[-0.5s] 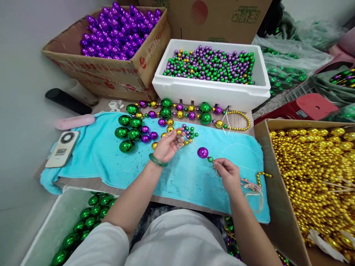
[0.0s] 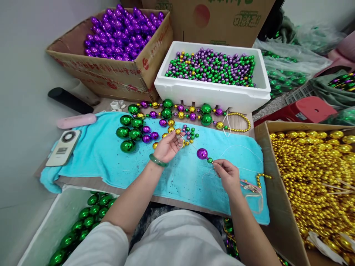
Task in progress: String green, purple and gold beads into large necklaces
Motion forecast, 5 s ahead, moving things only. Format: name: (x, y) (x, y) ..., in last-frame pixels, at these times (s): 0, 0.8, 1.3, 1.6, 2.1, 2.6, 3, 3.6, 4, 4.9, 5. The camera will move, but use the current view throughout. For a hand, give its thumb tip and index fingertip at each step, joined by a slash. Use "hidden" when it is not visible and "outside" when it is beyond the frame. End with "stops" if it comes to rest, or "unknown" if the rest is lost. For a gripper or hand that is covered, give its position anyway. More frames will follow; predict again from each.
long beading needle with thread: (211, 161) (211, 161) (200, 154) (192, 152) (186, 152) (185, 153) (185, 154) (189, 159) (187, 160) (185, 157) (186, 156)
bead strand with purple and green beads: (202, 154) (202, 153) (199, 153) (205, 159) (200, 161) hidden hidden hidden hidden hidden hidden
small gold bead: (178, 132) (179, 132) (192, 147) (198, 159) (195, 162) (195, 163) (194, 164) (193, 165) hidden hidden hidden
large green bead: (128, 146) (128, 146) (128, 146) (128, 146) (128, 146) (128, 146) (123, 146) (146, 135) (146, 133) (163, 139) (164, 138)
left hand: (176, 131)/(180, 130) (178, 132)/(176, 131) (191, 143)/(191, 143) (190, 143)/(188, 146) (181, 142)/(180, 144) (155, 141)/(156, 138) (135, 147)/(122, 139) (140, 129)/(152, 132) (138, 128)/(150, 130) (157, 137)/(165, 135) (158, 137)/(165, 134)
right hand: (214, 163)/(213, 165) (213, 163)/(211, 164) (209, 161)/(207, 162) (202, 158)/(200, 153) (207, 156)/(204, 152) (188, 161)/(189, 160) (190, 160)/(190, 159) (194, 164)/(194, 165) (192, 165)/(191, 166) (191, 162)/(192, 162) (192, 162)/(192, 162)

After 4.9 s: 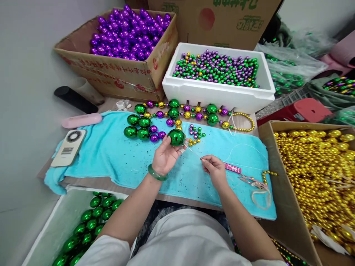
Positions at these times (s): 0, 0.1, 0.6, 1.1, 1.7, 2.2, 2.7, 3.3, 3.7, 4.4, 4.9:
long beading needle with thread: (196, 155) (197, 154) (199, 154) (201, 153) (201, 155) (211, 155) (217, 155) (211, 154) (208, 155) (186, 150) (199, 140)
large green bead: (176, 137) (178, 137) (181, 136) (185, 140) (179, 145) (206, 150) (214, 148) (206, 148) (203, 148) (196, 166) (201, 161)
small light purple bead: hidden hidden hidden hidden hidden hidden hidden (180, 126) (177, 127) (192, 165) (202, 162)
left hand: (171, 136)/(177, 134) (172, 135)/(177, 133) (175, 137)/(178, 130) (180, 145)/(183, 130) (179, 151)/(182, 132) (184, 141)/(186, 137) (195, 133)/(196, 135) (179, 125)/(182, 122) (176, 128)/(178, 123) (189, 141)/(188, 142) (184, 135)/(186, 132)
right hand: (202, 160)/(202, 160) (203, 160)/(202, 160) (206, 159)/(205, 160) (207, 159)/(206, 159) (206, 159)/(206, 161) (211, 157)/(212, 158) (218, 156)/(218, 158) (214, 157)/(213, 158) (212, 157)/(212, 159) (196, 158)/(194, 152) (199, 152)/(200, 154)

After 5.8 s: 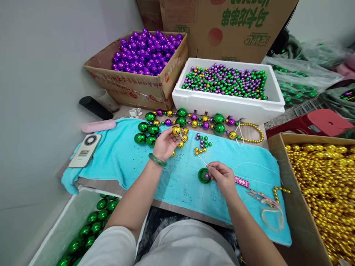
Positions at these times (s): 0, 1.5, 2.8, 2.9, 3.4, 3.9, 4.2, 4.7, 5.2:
long beading needle with thread: (204, 161) (208, 160) (212, 163) (212, 163) (210, 163) (212, 162) (210, 162) (208, 163) (207, 165)
medium gold bead: (176, 130) (204, 153) (209, 157) (208, 157) (207, 158) (210, 157) (207, 157) (204, 159) (204, 160)
small green bead: hidden hidden (187, 128) (187, 129) (186, 129) (197, 143) (204, 150) (201, 152) (199, 153)
left hand: (173, 128)/(178, 127) (198, 155)/(202, 141) (186, 128)/(188, 124) (186, 129)/(187, 124) (185, 131)/(185, 123) (177, 126)/(177, 115) (166, 136)/(167, 135) (176, 130)/(176, 124) (178, 136)/(178, 125)

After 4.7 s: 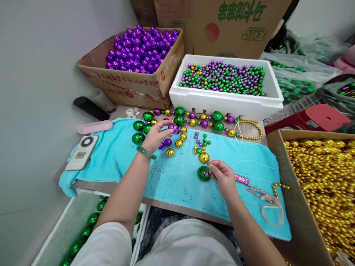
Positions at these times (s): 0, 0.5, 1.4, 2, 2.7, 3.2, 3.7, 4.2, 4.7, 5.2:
long beading needle with thread: (207, 162) (207, 163) (205, 163) (200, 156) (188, 135) (190, 139) (196, 159) (198, 161) (196, 159) (195, 159)
medium gold bead: (204, 157) (203, 159) (202, 159) (204, 160) (191, 162) (190, 166) (190, 170) stops
medium purple bead: (174, 129) (175, 130) (182, 137) (184, 141) (193, 155) (191, 162) (190, 167) (196, 168) stops
left hand: (174, 129)/(174, 122) (177, 135)/(175, 124) (184, 140)/(181, 129) (186, 145)/(184, 135) (190, 136)/(192, 136) (190, 131)/(191, 130) (198, 149)/(200, 148) (177, 126)/(178, 124) (170, 124)/(170, 125) (169, 125)/(168, 126)
right hand: (209, 164)/(209, 166) (208, 165)/(208, 167) (208, 165)/(209, 166) (208, 166)/(208, 167) (200, 158)/(197, 151) (192, 156)/(192, 156) (197, 164)/(194, 165) (200, 164)/(199, 164) stops

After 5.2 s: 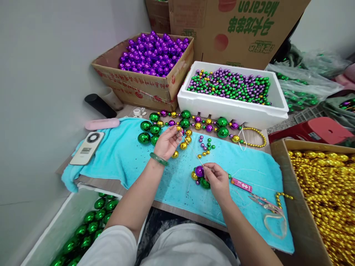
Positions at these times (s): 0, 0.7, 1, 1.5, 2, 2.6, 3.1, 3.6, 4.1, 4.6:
long beading needle with thread: (201, 163) (204, 162) (200, 164) (197, 166) (196, 168) (194, 166) (193, 161) (195, 163) (177, 140) (175, 151)
medium purple bead: (200, 171) (200, 170) (198, 171) (197, 174) (196, 175) (195, 174) (197, 172) (191, 172) hidden hidden
small gold bead: (179, 129) (204, 160) (199, 163) (198, 166) (196, 168) (196, 168) (199, 166) (196, 164) hidden hidden
large green bead: (155, 140) (157, 139) (158, 138) (160, 137) (162, 138) (172, 147) (169, 150) (180, 159) (177, 170) (191, 173)
left hand: (178, 127)/(176, 128) (160, 139)/(158, 134) (163, 138)/(156, 133) (154, 130)/(163, 130) (156, 131)/(166, 134) (171, 150)/(175, 136) (175, 156)/(177, 136) (182, 153)/(190, 147) (181, 142)/(187, 142) (167, 148)/(172, 141)
right hand: (203, 166)/(202, 168) (206, 166)/(205, 166) (202, 167)/(201, 168) (200, 170)/(200, 171) (199, 172)/(199, 173) (198, 171)/(199, 173) (200, 169)/(201, 171) (196, 167)/(197, 165) (187, 158)/(185, 152) (183, 160)/(180, 163)

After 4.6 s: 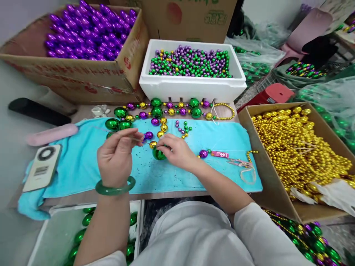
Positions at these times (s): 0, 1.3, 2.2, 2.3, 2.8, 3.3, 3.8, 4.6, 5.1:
long beading needle with thread: (141, 138) (312, 122) (209, 131) (205, 129) (191, 129) (184, 149) (186, 150) (183, 147) (183, 150)
medium gold bead: hidden (179, 150) (185, 144) stops
large green bead: (159, 153) (172, 145) (170, 153) (150, 172) stops
small light purple bead: hidden hidden hidden hidden hidden (156, 123) (156, 126) (186, 150) (186, 153)
medium gold bead: hidden (152, 144) (152, 144) hidden hidden hidden hidden (154, 141) (148, 129)
left hand: (130, 137)/(135, 128) (172, 149)/(179, 143) (174, 157)/(177, 148) (173, 139)/(176, 133) (181, 121)/(184, 120) (154, 123)/(157, 119) (155, 124)/(157, 120) (160, 143)/(159, 138) (142, 127)/(151, 126)
right hand: (158, 146)/(156, 150) (295, 140)/(293, 137) (211, 152)/(209, 155) (207, 152)/(206, 154) (197, 151)/(196, 154) (190, 155)/(188, 158) (192, 156)/(190, 158) (190, 154)/(189, 155) (190, 156)/(189, 158)

